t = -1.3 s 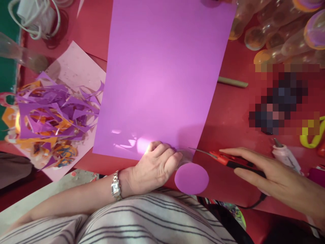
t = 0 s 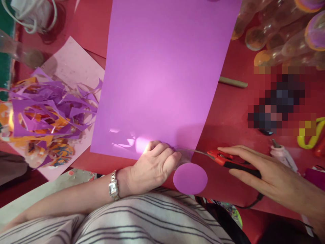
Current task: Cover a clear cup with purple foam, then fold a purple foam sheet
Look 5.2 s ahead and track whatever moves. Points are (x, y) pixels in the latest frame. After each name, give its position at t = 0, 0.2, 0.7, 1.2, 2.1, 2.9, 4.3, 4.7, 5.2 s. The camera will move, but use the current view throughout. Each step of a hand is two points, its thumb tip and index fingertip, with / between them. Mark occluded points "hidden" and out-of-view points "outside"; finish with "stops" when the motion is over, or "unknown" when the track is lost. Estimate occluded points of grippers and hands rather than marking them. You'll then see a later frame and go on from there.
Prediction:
clear cup with purple foam top: (188, 171) (189, 172) (188, 171) (183, 165) (175, 159) (178, 159) (183, 165) (187, 171) (187, 171)
red and black utility knife: (230, 161) (230, 161) (230, 161) (225, 159) (224, 158) (222, 156) (224, 159) (226, 165) (225, 164)
left hand: (172, 160)/(180, 157) (173, 160)/(180, 156) (174, 159)/(180, 156) (174, 158)/(184, 155) (165, 155)/(176, 154) (168, 157)/(180, 153) (171, 159)/(186, 156) (173, 159)/(182, 155) (172, 158)/(180, 154)
right hand: (227, 168)/(217, 153) (226, 167)/(216, 152) (227, 167)/(216, 154) (225, 166)/(214, 153) (225, 167)/(212, 153) (222, 165)/(210, 150) (224, 167)/(212, 155) (224, 168)/(214, 153) (224, 170)/(215, 155)

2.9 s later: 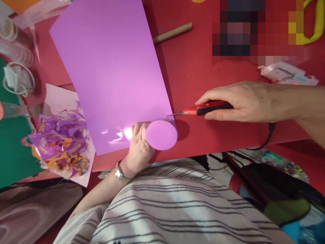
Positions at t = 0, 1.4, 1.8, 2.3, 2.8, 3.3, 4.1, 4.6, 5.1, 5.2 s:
clear cup with purple foam top: (161, 132) (158, 131) (154, 132) stops
right hand: (200, 116)/(193, 111) (201, 118)/(194, 113) (205, 118)/(195, 111) (204, 120)/(199, 113) (205, 119)/(198, 112) (204, 117)/(200, 111) (205, 116)/(201, 112) (203, 116)/(201, 112) (207, 114)/(207, 113) (208, 112)/(208, 112)

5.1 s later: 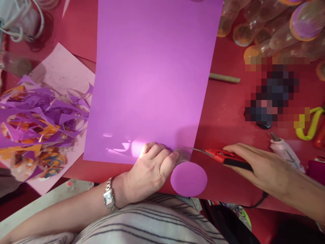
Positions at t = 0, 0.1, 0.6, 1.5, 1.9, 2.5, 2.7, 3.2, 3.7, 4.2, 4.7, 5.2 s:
purple foam sheet: (150, 77) (150, 77) (150, 77) (150, 77) (150, 77) (150, 77) (150, 77) (150, 77) (150, 77) (149, 105) (147, 121) (145, 123)
clear cup with purple foam top: (187, 172) (187, 172) (187, 171) (178, 168) (172, 162) (165, 139) (218, 72) (238, 44) (246, 45) stops
red and black utility knife: (227, 158) (228, 158) (226, 157) outside (304, 96) (305, 105) stops
left hand: (167, 160)/(180, 156) (167, 160)/(180, 156) (169, 160)/(178, 157) (162, 160)/(175, 156) (163, 161)/(170, 153) (167, 146)/(162, 130) (200, 94)/(193, 74) (220, 62)/(218, 49) (156, 97)/(164, 81) (87, 182)/(90, 167) (91, 187)/(109, 176) (88, 189)/(99, 184)
right hand: (224, 161)/(219, 156) (225, 159)/(219, 156) (230, 159)/(221, 155) outside (298, 99)/(309, 100) (313, 119)/(308, 101) (250, 144)/(249, 124) (215, 171)/(208, 156) (170, 173)/(171, 152) (174, 176)/(171, 164) (168, 203)/(183, 176) (174, 200)/(200, 174)

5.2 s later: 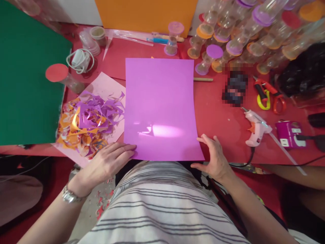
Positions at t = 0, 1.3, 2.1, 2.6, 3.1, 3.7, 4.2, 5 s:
purple foam sheet: (161, 108) (167, 96) (167, 98) (168, 100) (168, 101) (168, 99) stops
left hand: (128, 157)/(134, 155) (129, 125)/(123, 127) (132, 121)/(126, 112) (130, 124)/(125, 116) (130, 125)/(126, 120) (131, 123)/(130, 123) stops
right hand: (189, 163)/(203, 135) (198, 133)/(208, 141) (194, 130)/(205, 133) (195, 134)/(200, 136) (193, 133)/(199, 138) (197, 133)/(196, 134) (203, 133)/(194, 134) (199, 134)/(179, 130)

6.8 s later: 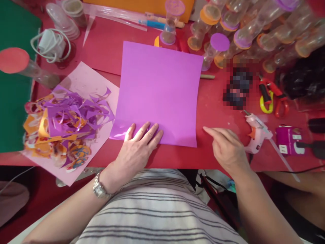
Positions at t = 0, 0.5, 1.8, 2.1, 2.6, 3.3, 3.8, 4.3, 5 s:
purple foam sheet: (158, 94) (157, 94) (162, 97) (160, 95) (159, 96) (160, 95) (158, 95) (158, 98) (158, 100)
left hand: (145, 145)/(163, 134) (156, 144)/(162, 132) (161, 154)/(162, 135) (160, 153)/(162, 134) (160, 151)/(163, 134) (161, 158)/(163, 139) (152, 161)/(156, 144) (126, 161)/(131, 143) (125, 157)/(129, 143)
right hand: (217, 139)/(202, 126) (172, 159)/(169, 141) (165, 169)/(167, 143) (170, 172)/(173, 143) (190, 170)/(196, 147) (162, 171)/(163, 137) (163, 167)/(163, 137) (163, 168)/(163, 137) (162, 173)/(162, 137)

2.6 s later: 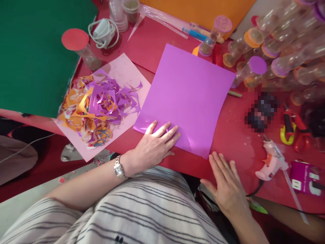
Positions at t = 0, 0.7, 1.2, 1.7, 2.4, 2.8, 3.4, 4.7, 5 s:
left hand: (172, 151)/(180, 135) (173, 158)/(179, 140) (164, 158)/(171, 143) (141, 151)/(149, 136) (141, 147)/(148, 135) (163, 152)/(163, 149) (138, 140)/(139, 141) (131, 139)/(134, 139) (130, 141)/(136, 140)
right hand: (199, 177)/(212, 156) (171, 170)/(181, 137) (173, 167)/(180, 138) (173, 168)/(180, 138) (171, 172)/(180, 137) (171, 170)/(180, 138) (171, 169)/(180, 137) (171, 168)/(180, 137) (176, 147)/(169, 139)

